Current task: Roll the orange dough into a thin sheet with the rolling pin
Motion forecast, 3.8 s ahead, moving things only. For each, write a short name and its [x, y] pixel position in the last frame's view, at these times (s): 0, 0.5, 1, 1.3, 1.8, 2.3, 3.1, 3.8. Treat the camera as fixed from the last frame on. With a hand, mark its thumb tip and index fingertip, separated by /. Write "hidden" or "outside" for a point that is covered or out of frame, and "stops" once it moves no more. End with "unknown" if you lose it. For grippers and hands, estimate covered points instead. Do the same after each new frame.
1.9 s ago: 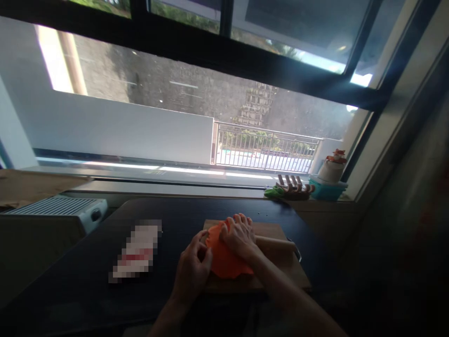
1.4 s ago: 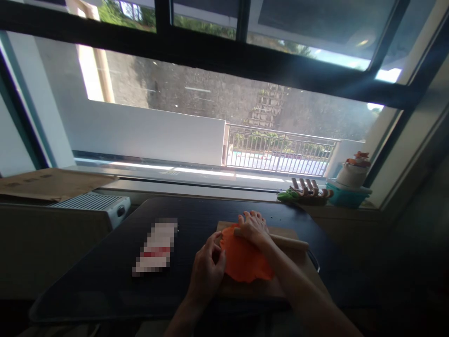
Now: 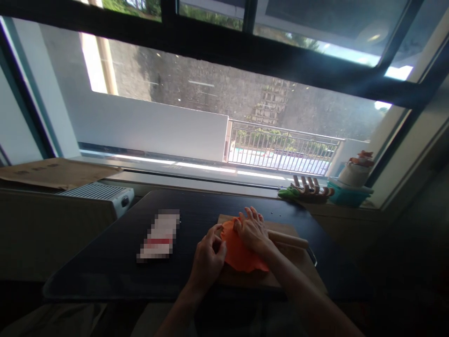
orange dough sheet: [241, 248] [245, 248] [240, 252] [240, 248] [242, 249] [240, 249] [242, 247] [244, 237]
wooden rolling pin: [271, 236] [268, 228] [264, 239] [261, 230] [262, 229] [263, 230] [260, 223] hidden
left hand: [223, 242]/[223, 226] [223, 244]/[221, 227] [222, 243]/[219, 224] [222, 243]/[217, 224] [222, 243]/[219, 224] [222, 243]/[218, 225] [220, 229]/[220, 221] [231, 212]/[230, 209]
right hand: [236, 220]/[239, 216] [247, 210]/[247, 218] [233, 222]/[233, 229] [230, 210]/[232, 211] [232, 205]/[235, 205] [230, 209]/[233, 211] [238, 196]/[238, 202] unknown

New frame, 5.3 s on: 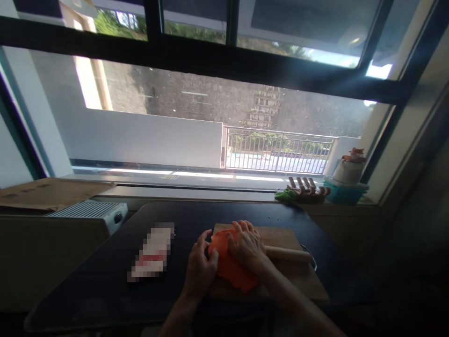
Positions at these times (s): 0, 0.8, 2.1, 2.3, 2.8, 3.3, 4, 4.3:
orange dough sheet: [232, 261] [236, 263] [234, 261] [232, 264] [237, 261] [237, 254] [230, 259] [234, 260]
wooden rolling pin: [271, 252] [266, 240] [266, 242] [268, 253] [265, 234] [272, 236] [271, 257] [266, 243]
left hand: [213, 249]/[210, 232] [213, 250]/[210, 234] [213, 249]/[209, 232] [214, 249]/[210, 232] [220, 236]/[223, 230] [216, 231]/[215, 224] [214, 249]/[211, 235] [214, 249]/[210, 234]
right hand: [229, 233]/[232, 223] [233, 215]/[236, 212] [230, 219]/[234, 216] [227, 234]/[230, 227] [238, 215]/[239, 221] [254, 215]/[253, 221] [230, 234]/[231, 228] [234, 218]/[238, 214]

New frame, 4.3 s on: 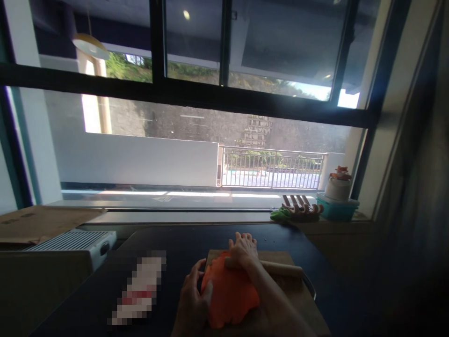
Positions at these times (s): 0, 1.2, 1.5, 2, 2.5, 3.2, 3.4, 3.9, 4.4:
right hand: [230, 241]/[234, 236] [230, 240]/[233, 238] [226, 253]/[229, 250] [228, 245]/[232, 244] [230, 237]/[234, 239] [236, 235]/[236, 241] [237, 247]/[239, 255] [220, 241]/[223, 245] [217, 247]/[222, 245]

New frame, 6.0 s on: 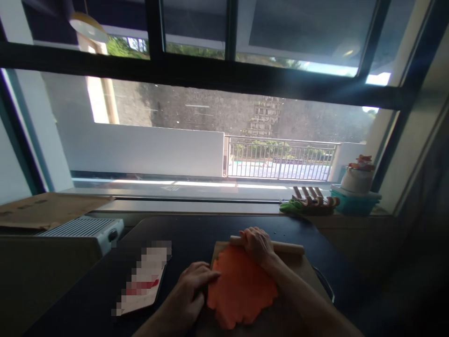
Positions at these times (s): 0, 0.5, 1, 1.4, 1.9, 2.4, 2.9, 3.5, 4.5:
wooden rolling pin: [267, 245] [281, 267] [268, 267] [275, 285] [261, 265] [266, 264] [254, 257] [254, 253] [252, 250]
left hand: [203, 291]/[221, 275] [218, 300]/[228, 274] [255, 243]/[245, 231] [268, 272]/[259, 250] [254, 242]/[254, 235] [257, 263]/[255, 245] [247, 242]/[239, 235] [246, 239]/[239, 231] [246, 234]/[237, 228]
right hand: [243, 228]/[244, 236] [252, 243]/[255, 259] [281, 249]/[277, 243] [287, 273]/[282, 260] [272, 243]/[270, 237] [274, 254]/[269, 245] [262, 241]/[260, 241] [258, 237]/[256, 237] [255, 235]/[256, 231]

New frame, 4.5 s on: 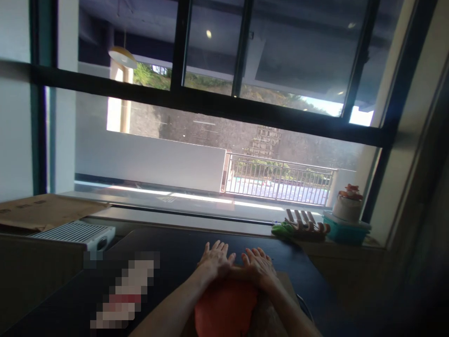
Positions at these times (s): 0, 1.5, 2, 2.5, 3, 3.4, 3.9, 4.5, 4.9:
wooden rolling pin: [239, 272] [238, 283] [237, 272] [237, 283] [236, 271] [236, 284] [236, 268] [236, 284] [234, 268]
left hand: [235, 254]/[228, 246] [233, 270]/[227, 257] [232, 254]/[225, 248] [231, 268]/[224, 255] [230, 255]/[222, 245] [229, 270]/[223, 256] [227, 252]/[221, 240] [228, 269]/[222, 253] [227, 250]/[220, 237]
right hand: [244, 256]/[246, 252] [243, 274]/[246, 267] [241, 257]/[242, 260] [242, 273]/[246, 268] [240, 258]/[240, 263] [242, 276]/[245, 269] unknown

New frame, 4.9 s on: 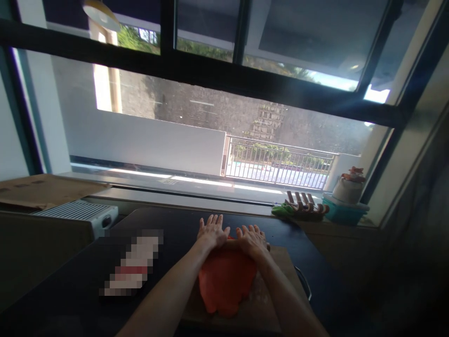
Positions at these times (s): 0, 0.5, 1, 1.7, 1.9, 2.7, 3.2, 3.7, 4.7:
wooden rolling pin: [235, 243] [237, 256] [234, 244] [235, 253] [235, 246] [234, 252] [233, 246] [234, 252] [233, 252]
left hand: [228, 228]/[221, 216] [229, 245]/[222, 229] [223, 221]/[216, 214] [222, 238]/[216, 226] [222, 229]/[215, 219] [222, 237]/[215, 225] [222, 229]/[215, 219] [222, 239]/[215, 226] [221, 239]/[214, 228]
right hand: [238, 229]/[242, 231] [240, 250]/[245, 241] [238, 227]/[241, 228] [240, 246]/[244, 241] [238, 233]/[241, 235] [239, 243]/[244, 239] [238, 232]/[240, 236] [239, 245]/[244, 238] [238, 246]/[243, 239]

